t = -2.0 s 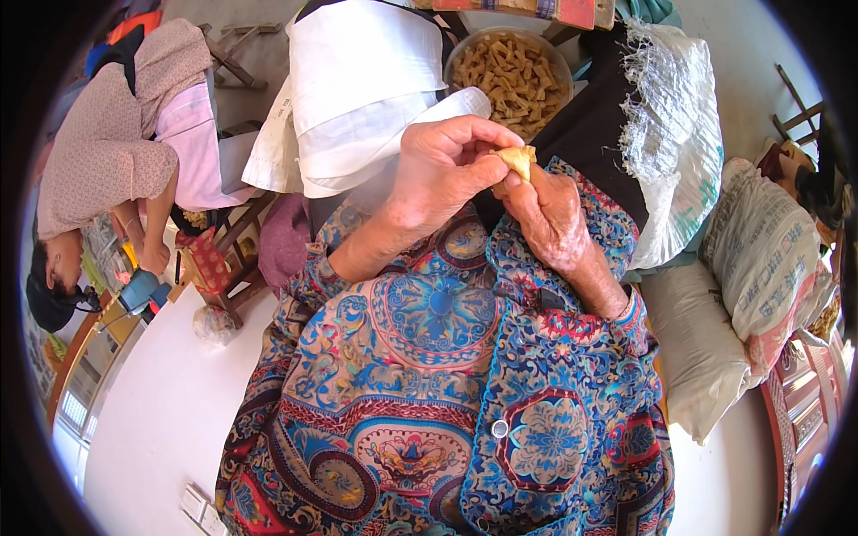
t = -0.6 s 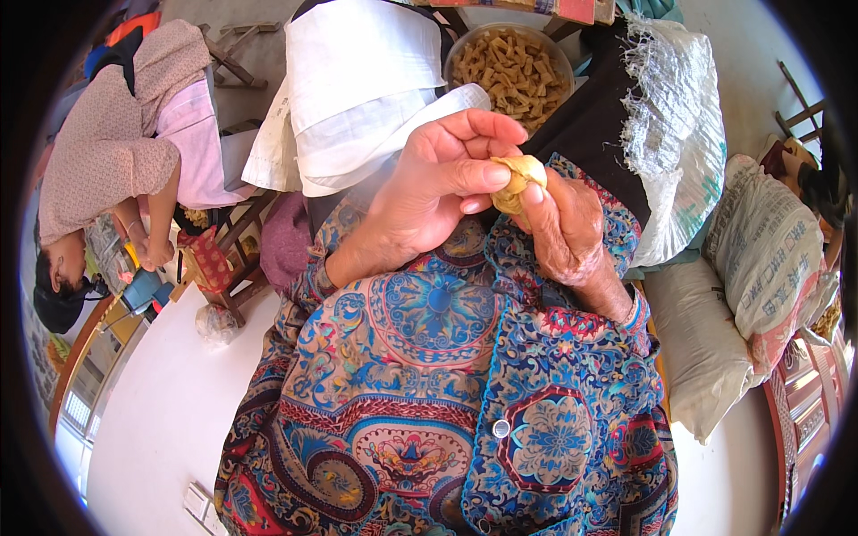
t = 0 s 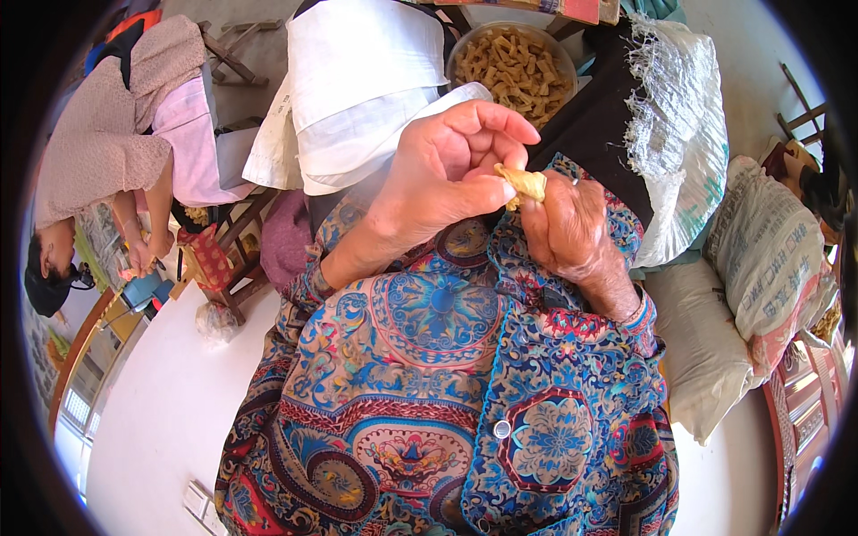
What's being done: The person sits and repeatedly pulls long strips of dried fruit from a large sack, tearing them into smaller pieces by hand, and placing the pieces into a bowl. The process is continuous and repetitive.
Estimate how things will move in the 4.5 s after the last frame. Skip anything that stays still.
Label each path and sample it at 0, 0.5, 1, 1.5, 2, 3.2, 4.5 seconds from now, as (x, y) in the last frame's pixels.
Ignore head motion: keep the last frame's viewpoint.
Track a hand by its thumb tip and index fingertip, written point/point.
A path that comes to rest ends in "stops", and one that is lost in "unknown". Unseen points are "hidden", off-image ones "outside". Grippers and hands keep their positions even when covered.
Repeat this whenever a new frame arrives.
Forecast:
knotted yellow dried strip: (523, 184) (530, 165) (538, 165) (538, 169) (530, 168) (518, 179) (533, 215)
left hand: (518, 182)/(529, 135) (515, 162)/(531, 189) (526, 171)/(526, 179) (514, 191)/(518, 194) (525, 173)/(532, 178) (484, 194)/(494, 155) (517, 224)/(515, 213)
right hand: (519, 194)/(533, 198) (541, 176)/(555, 169) (538, 191)/(556, 138) (547, 186)/(547, 153) (533, 189)/(547, 147) (556, 204)/(557, 184) (556, 231)/(564, 221)

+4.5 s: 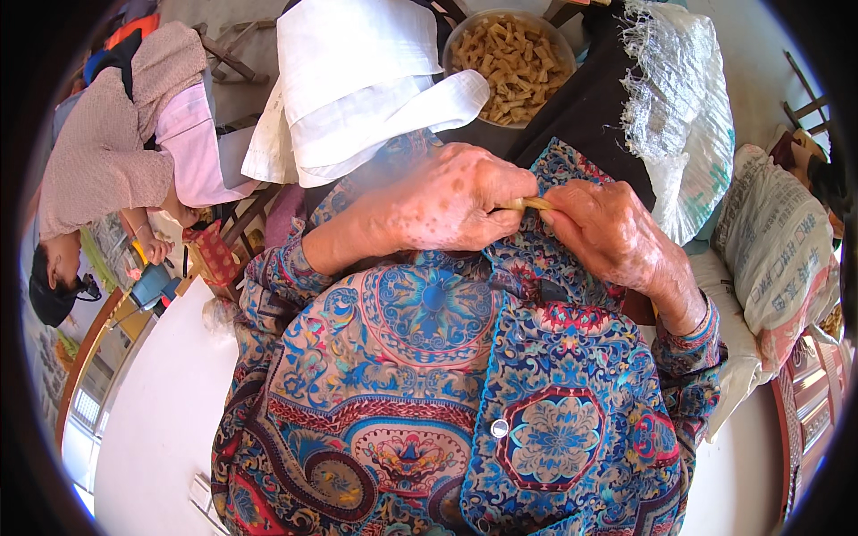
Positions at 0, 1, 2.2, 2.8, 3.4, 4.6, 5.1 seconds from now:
knotted yellow dried strip: (527, 204) (491, 66) outside (524, 27) (541, 43) (549, 42) (546, 60)
left hand: (511, 213)/(508, 203) (464, 68)/(463, 72) outside outside/(545, 26) (549, 71)/(562, 14) (545, 51)/(551, 17) (535, 54)/(572, 50)
right hand: (551, 220)/(558, 210) (537, 86)/(545, 77) outside (570, 75)/(576, 45) (578, 59)/(572, 52) (565, 62)/(557, 72) (601, 47)/(577, 63)

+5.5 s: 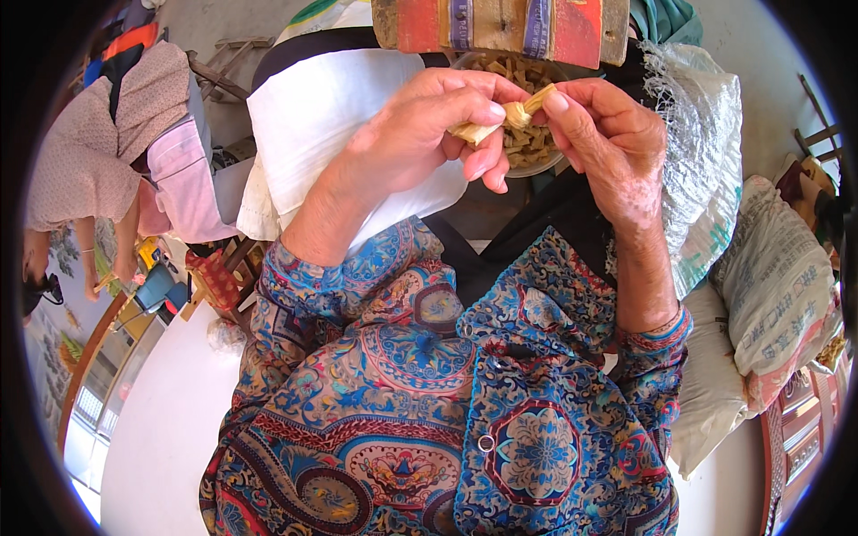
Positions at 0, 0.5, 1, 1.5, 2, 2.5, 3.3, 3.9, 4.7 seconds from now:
knotted yellow dried strip: (513, 115) (509, 122) (535, 118) (548, 208) (551, 325) (541, 439) hidden hidden hidden
left hand: (498, 105)/(533, 109) (501, 105)/(521, 139) (524, 131)/(536, 139) outside/(506, 527) outside (499, 406)/(535, 391) (447, 110)/(446, 102) (494, 132)/(496, 136) (436, 101)/(472, 92)
right hand: (551, 98)/(542, 98) (538, 99)/(531, 111) (584, 75)/(554, 93) (570, 82)/(549, 95) (564, 76)/(542, 88) unknown

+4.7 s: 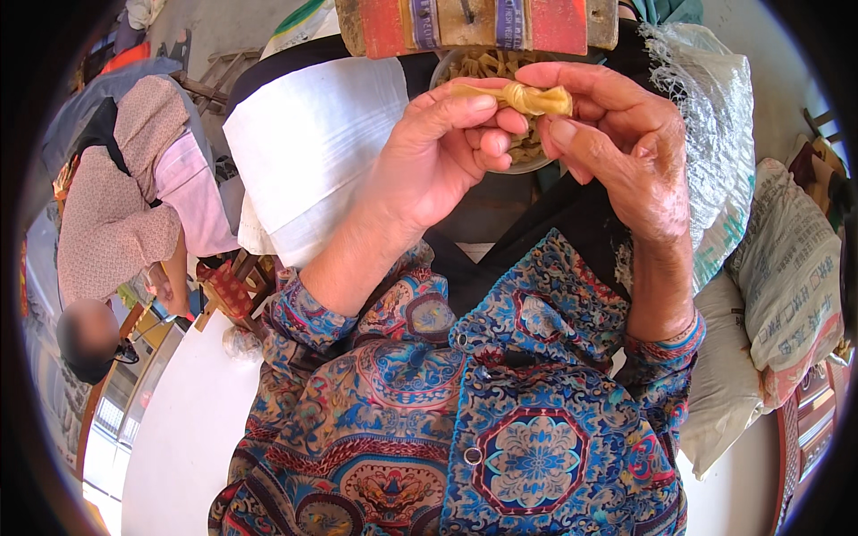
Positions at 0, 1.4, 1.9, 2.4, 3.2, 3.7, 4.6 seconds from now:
knotted yellow dried piece: (526, 99) (529, 119) (531, 123) hidden hidden hidden hidden
left hand: (470, 95)/(507, 85) (526, 140)/(529, 80) (514, 116)/(547, 100) (511, 521)/(542, 509) outside (481, 521)/(484, 506) (533, 513)/(494, 489)
right hand: (554, 111)/(529, 83) (557, 77)/(548, 104) (566, 64)/(548, 90) (555, 71)/(542, 96) (561, 73)/(548, 99) (551, 69)/(537, 98) (550, 68)/(537, 95)

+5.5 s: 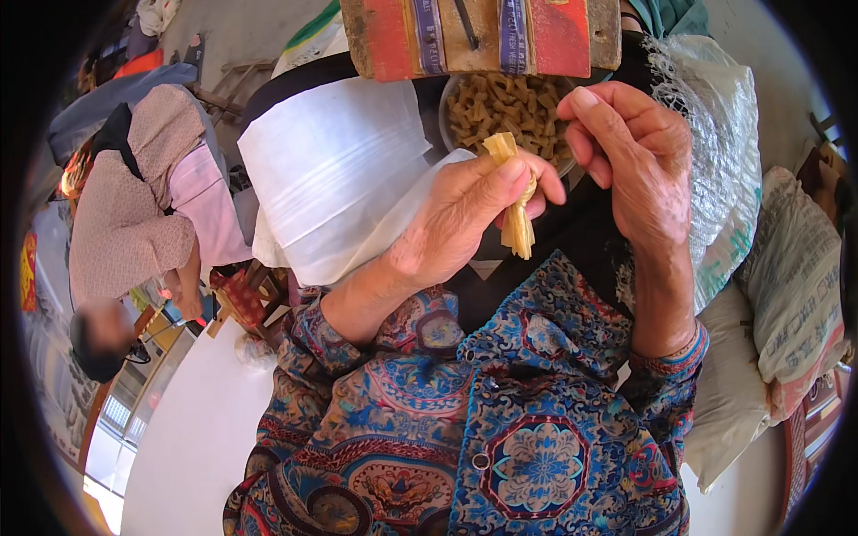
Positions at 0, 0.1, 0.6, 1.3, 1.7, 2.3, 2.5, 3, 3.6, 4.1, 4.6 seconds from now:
knotted yellow dried piece: (512, 194) (506, 185) (510, 150) (517, 67) (514, 27) (513, 17) (516, 14) (517, 15) (542, 20) hidden hidden
left hand: (517, 159)/(550, 193) (530, 167)/(545, 192) (526, 182)/(503, 112) (461, 76)/(461, 46) (458, 36)/(456, 11) (456, 28)/outside (454, 25)/outside (457, 23)/outside (431, 13)/(431, 3) outside (551, 129)/(568, 100)
right hand: (577, 96)/(562, 115) (567, 104)/(558, 123) (546, 137)/(544, 133) (560, 73)/(555, 65) (556, 42)/(551, 28) (554, 37)/(552, 17) (557, 33)/(553, 17) (557, 32)/(555, 13) (583, 35)/(577, 25) (525, 129)/(529, 110) (749, 205)/(744, 193)

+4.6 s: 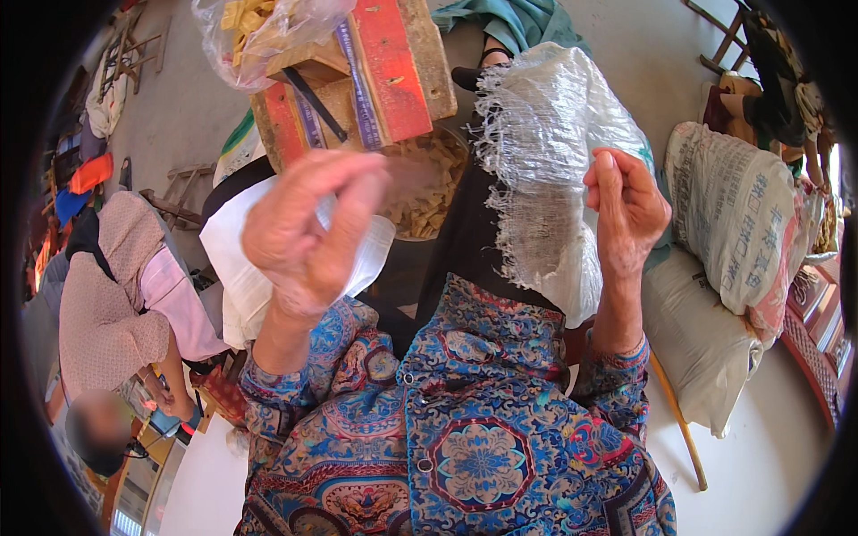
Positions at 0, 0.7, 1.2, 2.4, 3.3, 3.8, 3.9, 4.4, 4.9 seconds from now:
long yellow dried strip: hidden hidden hidden (582, 200) (727, 257) (729, 176) (751, 174) (729, 426) (328, 256)
left hand: (366, 180)/(367, 157) (491, 273)/(509, 265) (490, 273)/(507, 266) (489, 270)/(500, 267) (475, 232)/(489, 226) (570, 223)/(600, 186) (563, 201)/(588, 170) (534, 149)/(543, 152) (454, 336)/(462, 326)
right hand: (601, 157)/(595, 151) (546, 176)/(546, 170) (509, 185)/(509, 175) (586, 203)/(578, 197) unknown

